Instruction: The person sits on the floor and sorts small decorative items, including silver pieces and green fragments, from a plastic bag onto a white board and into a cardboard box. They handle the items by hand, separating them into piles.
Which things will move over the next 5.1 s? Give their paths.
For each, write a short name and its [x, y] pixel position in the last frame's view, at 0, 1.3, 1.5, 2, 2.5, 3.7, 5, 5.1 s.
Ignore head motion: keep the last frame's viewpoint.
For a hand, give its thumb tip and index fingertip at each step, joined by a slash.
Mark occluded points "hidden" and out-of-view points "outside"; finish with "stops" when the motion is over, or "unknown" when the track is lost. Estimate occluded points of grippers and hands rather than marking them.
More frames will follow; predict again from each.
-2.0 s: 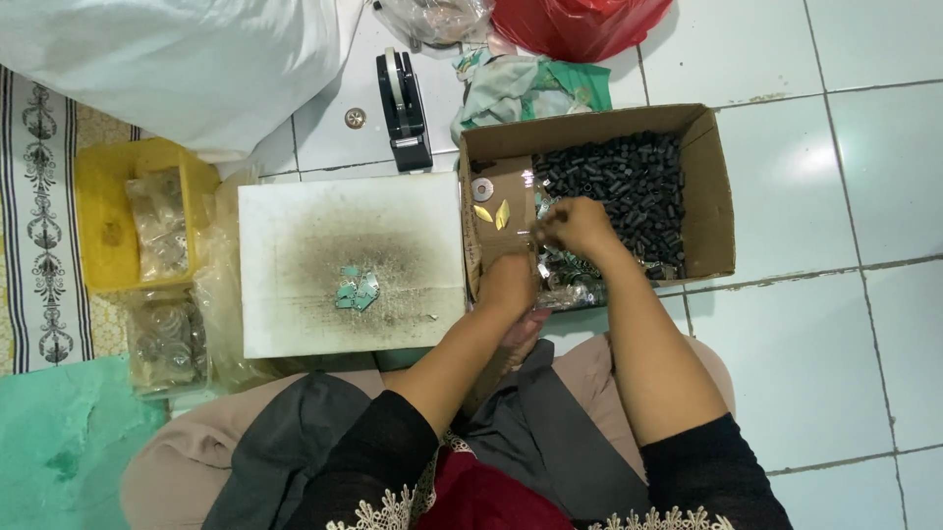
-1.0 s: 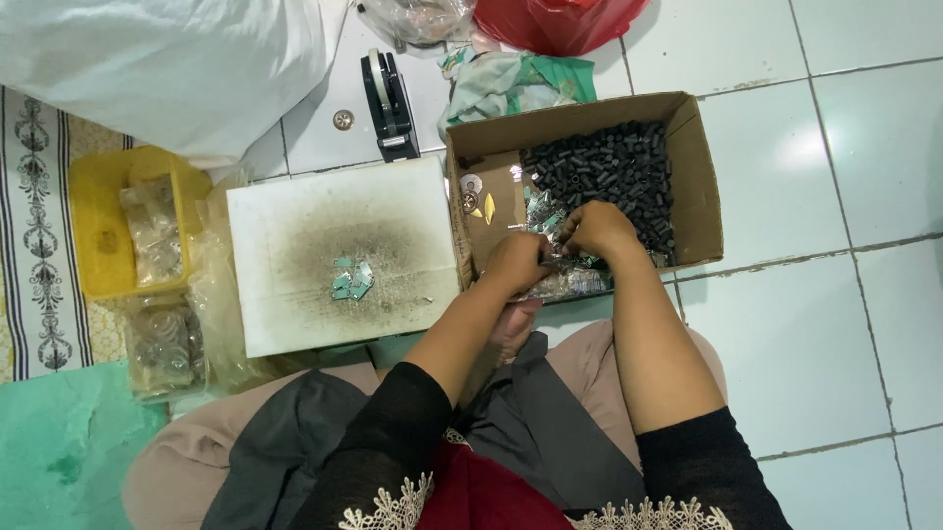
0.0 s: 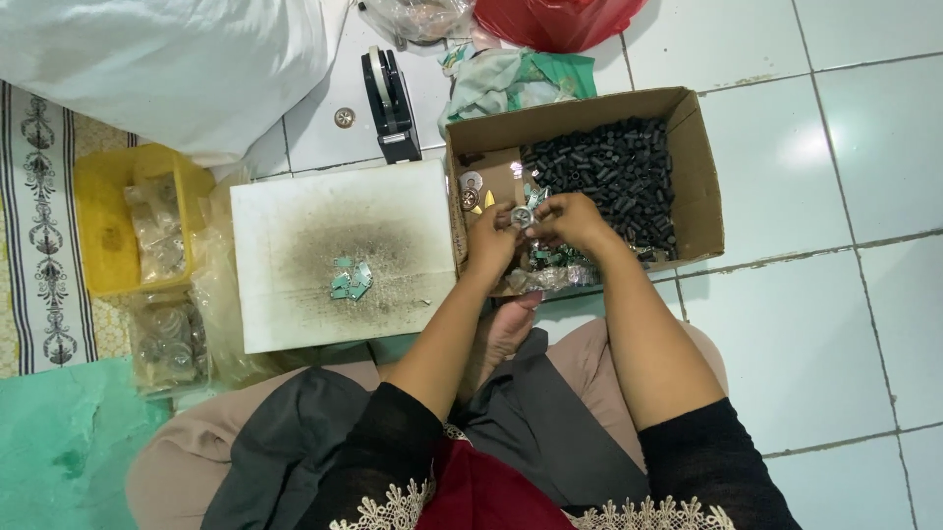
round silver ornaments: [522, 218] [493, 218] [493, 218] [493, 218] [493, 218] [493, 218] hidden hidden
left hand: [522, 226]/[514, 205] [544, 271]/[543, 249] [544, 268]/[542, 258] [546, 269]/[546, 256] [548, 267]/[550, 257] [544, 263]/[542, 232] [505, 212]/[491, 179] [515, 225]/[507, 195]
right hand: [528, 235]/[535, 218] [576, 253]/[553, 234] [578, 253]/[550, 239] [573, 260]/[553, 236] [567, 256]/[559, 246] [568, 255]/[561, 243] [515, 211]/[511, 187] [547, 214]/[546, 195]

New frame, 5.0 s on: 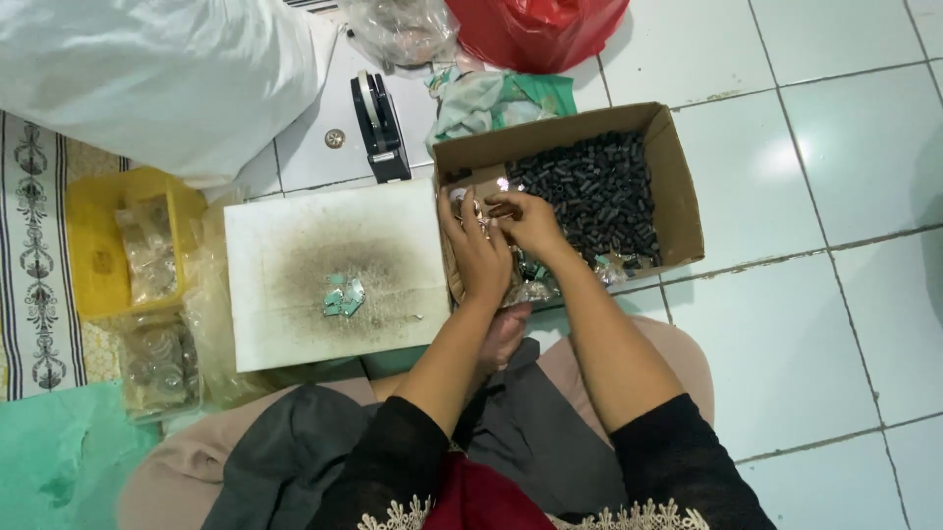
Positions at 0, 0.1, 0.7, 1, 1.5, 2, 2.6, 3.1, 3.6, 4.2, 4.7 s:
bunch of green and silver fragments: hidden hidden hidden [542, 236] [544, 233] [547, 236] [398, 267] [342, 278] stops
left hand: [488, 217]/[473, 186] [498, 230]/[490, 201] [531, 251]/[530, 236] [534, 241]/[532, 234] [535, 228]/[532, 224] [551, 248]/[543, 231] [385, 268]/[379, 260] [300, 290]/[292, 273] [464, 260]/[472, 242] [528, 259]/[531, 241] [535, 247]/[538, 241]
right hand: [499, 218]/[494, 194] [530, 220]/[528, 201] [559, 242]/[549, 230] [556, 241]/[553, 233] [548, 237]/[551, 224] [545, 231]/[550, 222] [392, 262]/[393, 249] [352, 269]/[333, 253] [566, 238]/[555, 226] [561, 243]/[546, 222] [554, 242]/[553, 232]

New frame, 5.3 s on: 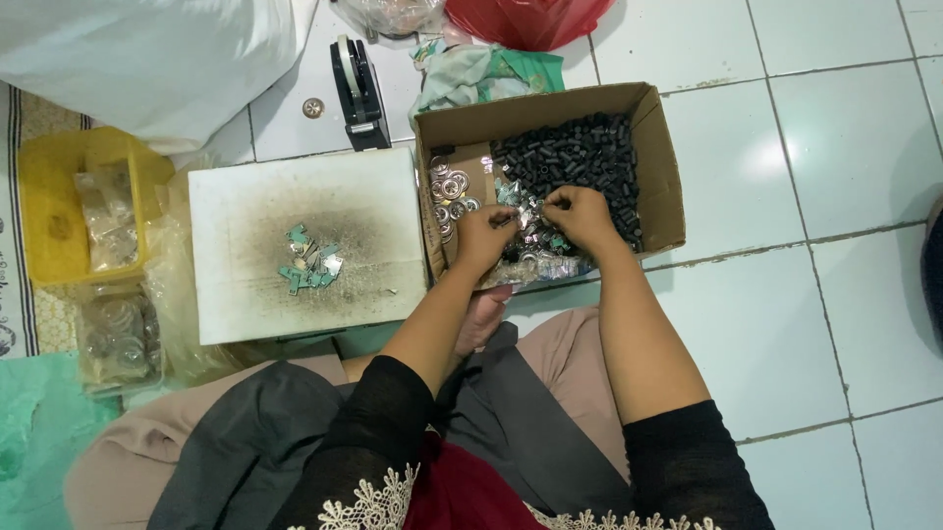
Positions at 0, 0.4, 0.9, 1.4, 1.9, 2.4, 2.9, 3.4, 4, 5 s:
bunch of green and silver fragments: [529, 218] [526, 212] [398, 244] [302, 260] [299, 260] [297, 261] [297, 261] hidden hidden hidden
bunch of green and silver fragments: hidden hidden hidden hidden hidden hidden hidden [519, 241] [524, 231] [269, 280]
left hand: [517, 222]/[514, 212] [520, 217]/[516, 203] [389, 244]/[378, 226] [254, 265]/[253, 246] [338, 237]/[334, 218] [509, 244]/[521, 234] [500, 252]/[509, 234] [516, 255]/[517, 234] [523, 238]/[524, 222] [290, 261]/[289, 253]
right hand: [545, 210]/[545, 204] [535, 211]/[531, 206] [391, 238]/[396, 229] [311, 256]/[305, 245] [537, 213]/[534, 198] [550, 249]/[532, 224] [545, 243]/[544, 218] [537, 237]/[534, 228] [530, 225]/[533, 216] [301, 261]/[302, 246]

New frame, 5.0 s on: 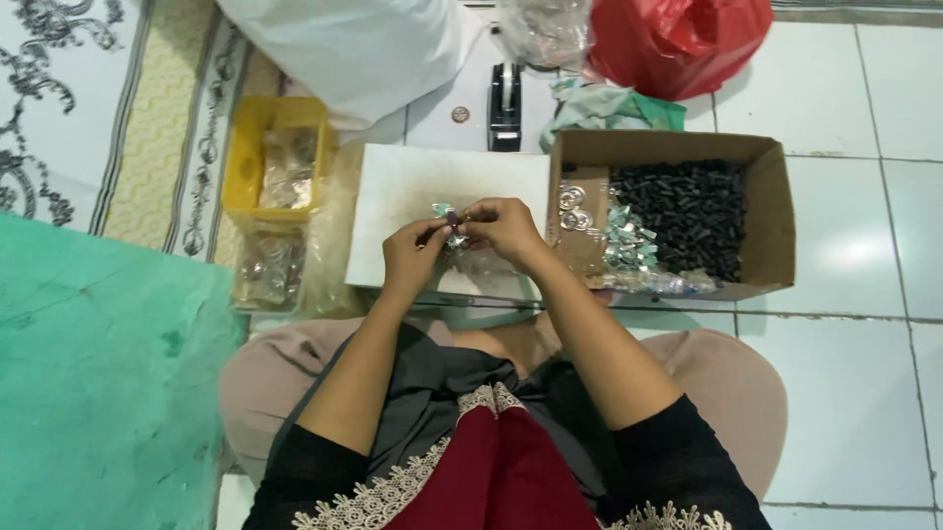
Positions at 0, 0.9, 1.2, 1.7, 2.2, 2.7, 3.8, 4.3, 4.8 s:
left hand: [449, 228]/[446, 222] [437, 216]/[437, 200] [577, 243]/[588, 231] [613, 263]/[624, 250] [617, 261]/[622, 246] [618, 261]/[621, 248] [619, 254]/[625, 232] [622, 248]/[624, 232] [632, 238]/[631, 228]
right hand: [458, 229]/[459, 219] [610, 209]/[599, 191] [657, 244]/[656, 230] [642, 262]/[636, 229] [635, 257]/[633, 234] [631, 264]/[630, 243] [630, 248]/[627, 242] [635, 244]/[633, 238] [646, 237]/[644, 232]

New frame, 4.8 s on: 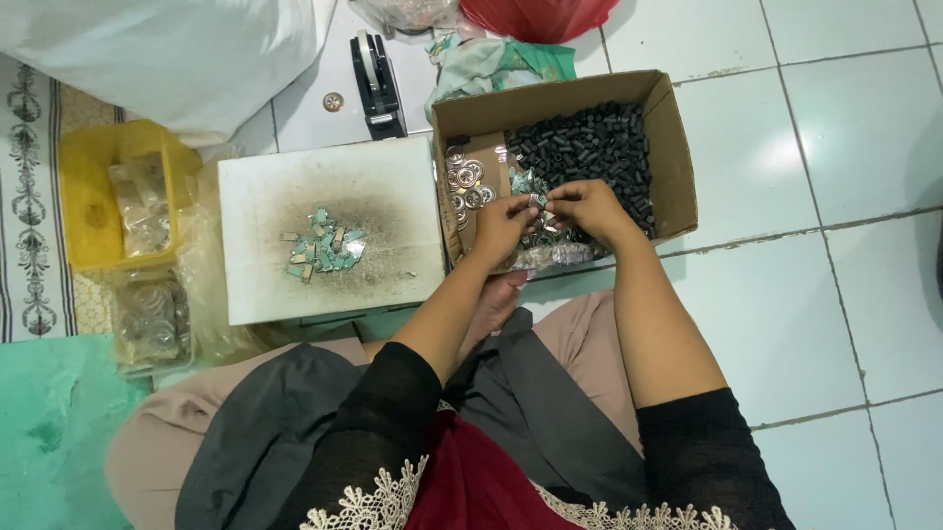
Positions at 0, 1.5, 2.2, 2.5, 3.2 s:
bunch of green and silver fragments: [538, 203] [326, 247] [326, 247] hidden hidden
left hand: [535, 209]/[534, 197] [264, 245]/[246, 223] [525, 229]/[528, 222] [526, 242]/[526, 221] [530, 226]/[530, 219]
right hand: [548, 205]/[547, 199] [476, 192]/[465, 174] [552, 229]/[542, 205] [550, 219]/[543, 209] [540, 229]/[539, 219]

